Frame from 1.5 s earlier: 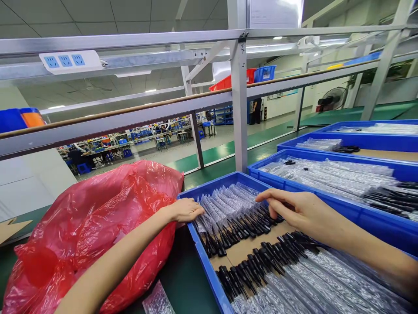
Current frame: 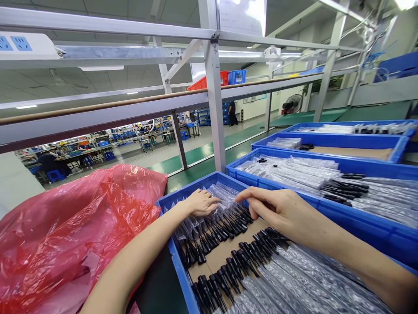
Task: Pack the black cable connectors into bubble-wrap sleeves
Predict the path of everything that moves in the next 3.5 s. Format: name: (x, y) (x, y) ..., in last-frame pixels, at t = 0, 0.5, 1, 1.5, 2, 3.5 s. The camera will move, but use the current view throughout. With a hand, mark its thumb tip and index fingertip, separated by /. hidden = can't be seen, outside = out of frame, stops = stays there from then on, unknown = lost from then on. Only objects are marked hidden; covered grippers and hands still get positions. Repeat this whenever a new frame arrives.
left hand: (219, 207)/(220, 203) (223, 205)/(222, 204) (241, 212)/(230, 208) outside outside outside/(321, 309)
right hand: (247, 199)/(237, 204) (252, 198)/(242, 203) (254, 194)/(243, 196) (257, 187)/(245, 188) (258, 187)/(247, 188) (271, 179)/(255, 180)

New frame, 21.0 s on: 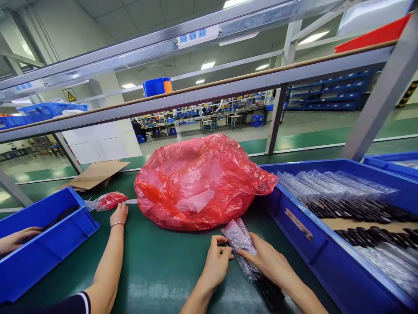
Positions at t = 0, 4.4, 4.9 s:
left hand: (230, 247)/(227, 242) (26, 235)/(67, 211) (121, 235)/(140, 222)

